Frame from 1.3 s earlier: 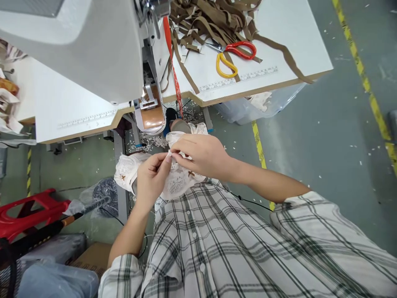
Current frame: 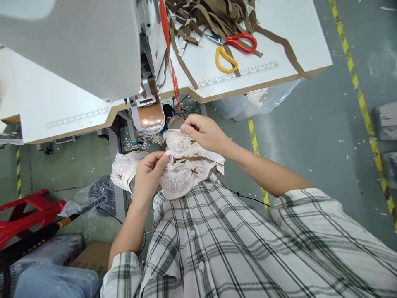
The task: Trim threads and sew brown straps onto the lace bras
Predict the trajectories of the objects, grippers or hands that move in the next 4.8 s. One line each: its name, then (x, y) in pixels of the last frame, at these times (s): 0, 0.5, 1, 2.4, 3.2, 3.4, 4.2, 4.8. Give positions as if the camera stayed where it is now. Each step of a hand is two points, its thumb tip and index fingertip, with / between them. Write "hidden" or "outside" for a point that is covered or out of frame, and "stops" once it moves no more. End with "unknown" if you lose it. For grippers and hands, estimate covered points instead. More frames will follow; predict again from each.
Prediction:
white lace bra with brown bow: (186, 174) (183, 188) (175, 192) (172, 191) (183, 180) (188, 180) (180, 141) (161, 140)
brown strap: (194, 158) (175, 173) (163, 160) (185, 155) (184, 141) (182, 140) (171, 80) hidden
left hand: (168, 156)/(170, 156) (163, 183)/(165, 180) (146, 176)/(149, 174) (134, 178)/(136, 178) (165, 156)/(167, 153) (179, 158)/(181, 160) (152, 126)/(158, 117) (142, 134)/(144, 120)
right hand: (180, 128)/(182, 136) (159, 172)/(163, 178) (165, 161)/(162, 160) (199, 149)/(205, 150) (182, 118)/(182, 117) (181, 116)/(181, 116) (166, 84)/(170, 90) (142, 87)/(151, 91)

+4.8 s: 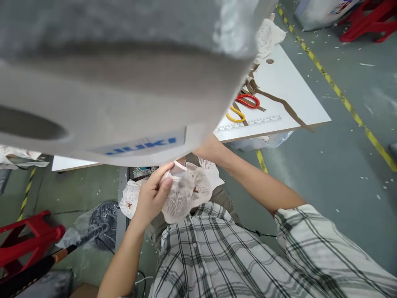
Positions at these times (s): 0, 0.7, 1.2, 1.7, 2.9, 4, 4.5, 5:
white lace bra with brown bow: (188, 189) (184, 187) (186, 186) (185, 187) (187, 186) (187, 184) (188, 180) (187, 178)
left hand: (169, 179)/(171, 165) (171, 170)/(176, 165) (171, 170)/(175, 167) (171, 170)/(174, 166) (171, 169)/(174, 167) (166, 172)/(168, 169) (162, 172)/(167, 168) (159, 173)/(162, 166)
right hand: (174, 142)/(180, 144) (173, 142)/(180, 144) (176, 143)/(181, 143) (176, 143)/(179, 144) (175, 143)/(179, 142) (173, 141)/(174, 141) stops

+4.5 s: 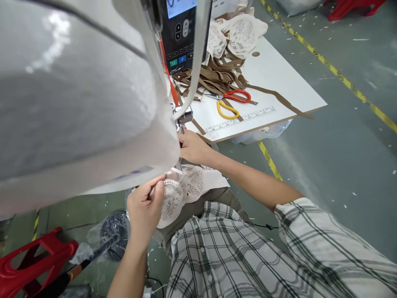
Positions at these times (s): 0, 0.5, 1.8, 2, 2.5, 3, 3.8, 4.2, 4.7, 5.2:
white lace bra with brown bow: (185, 187) (184, 185) (192, 181) (192, 180) (195, 180) (193, 179) (186, 182) (182, 185) (203, 216) (215, 216)
brown strap: hidden hidden hidden hidden hidden hidden hidden hidden (185, 171) (188, 185)
left hand: (159, 182)/(163, 177) (156, 183)/(158, 175) (183, 185)/(177, 167) (183, 185)/(177, 167) (184, 185)/(178, 166) (178, 185)/(172, 171) (155, 182)/(153, 172) (157, 181)/(155, 172) (186, 197)/(182, 203) (184, 190)/(192, 196)
right hand: (166, 150)/(166, 150) (165, 150)/(166, 150) (171, 145)/(174, 147) (169, 144)/(171, 146) (169, 145)/(167, 145) (170, 146)/(172, 146) (167, 147)/(166, 149) (179, 160)/(183, 155) (189, 189)/(190, 189) (199, 201)/(200, 201)

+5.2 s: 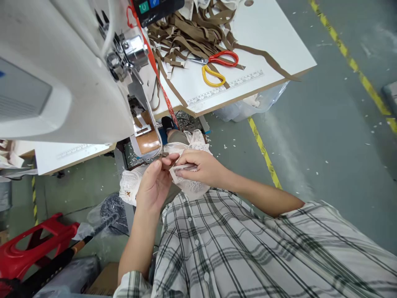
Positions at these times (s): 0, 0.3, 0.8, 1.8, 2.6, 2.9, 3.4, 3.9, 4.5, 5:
white lace bra with brown bow: (191, 182) (179, 166) (182, 171) (185, 174) (190, 183) (190, 184) (190, 183) (191, 183) (189, 181) (193, 156)
brown strap: (165, 156) (155, 176) (156, 178) hidden (176, 152) (176, 151) (177, 151) (178, 151) (173, 151) hidden
left hand: (159, 159)/(168, 165) (150, 189)/(159, 210) (149, 196)/(160, 215) (166, 173)/(168, 171) (175, 166)/(179, 162) (175, 166)/(179, 164) (176, 166)/(179, 164) (176, 165)/(179, 163) (171, 166)/(173, 165) (157, 160)/(158, 158)
right hand: (177, 171)/(179, 171) (185, 164)/(189, 173) (180, 169)/(181, 177) (189, 150)/(192, 150) (182, 163)/(181, 163) (181, 164)/(181, 163) (182, 164)/(181, 164) (182, 164)/(180, 163) (190, 158)/(188, 158) (212, 131)/(213, 129)

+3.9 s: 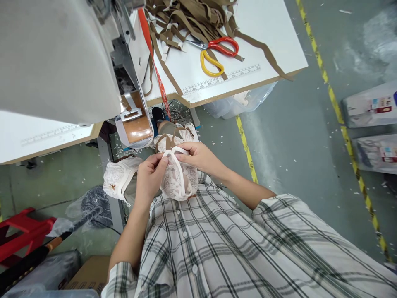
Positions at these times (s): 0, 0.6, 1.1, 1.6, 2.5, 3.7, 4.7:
white lace bra with brown bow: (180, 177) (178, 175) (184, 149) (187, 149) stops
white lace bra with brown bow: (118, 179) (118, 179) (118, 179) (113, 188) (134, 209) (131, 244) (161, 270)
left hand: (167, 158)/(170, 155) (161, 158)/(163, 157) (145, 151)/(146, 149) (111, 195)/(107, 196) (130, 200)/(129, 200) (124, 224)/(120, 220) (144, 227)/(137, 220)
right hand: (173, 157)/(171, 156) (182, 151)/(180, 151) (205, 123)/(205, 122) (169, 158)/(169, 156) (135, 180)/(136, 178) (155, 191)/(157, 187) (169, 212)/(168, 205)

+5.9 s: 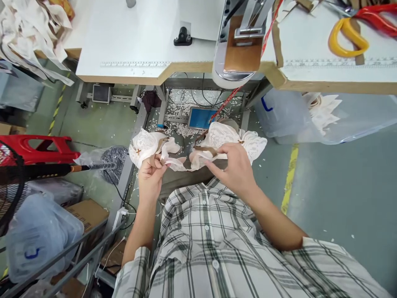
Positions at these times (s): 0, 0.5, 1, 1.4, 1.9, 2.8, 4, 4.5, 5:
white lace bra with brown bow: (184, 161) (184, 156) (191, 158) (193, 148) (210, 144) (210, 140) (202, 149) (199, 150) (203, 152)
red and yellow scissors: (357, 23) (357, 23) (357, 23) (357, 23) (357, 23) (357, 23) (220, 166) stops
left hand: (168, 165)/(159, 168) (175, 164)/(169, 164) (175, 161)/(171, 162) (178, 164)/(168, 157) (193, 156)/(186, 142) (194, 147)/(192, 151) (197, 154)/(196, 153) (197, 157)/(196, 153) (198, 158)/(197, 156)
right hand: (206, 163)/(213, 156) (181, 165)/(179, 158) (216, 143)/(206, 159) (192, 150)/(190, 156) (194, 152)/(192, 154) (357, 29)/(345, 22) (222, 180)/(216, 153) (218, 170)/(213, 150) (218, 169)/(214, 148)

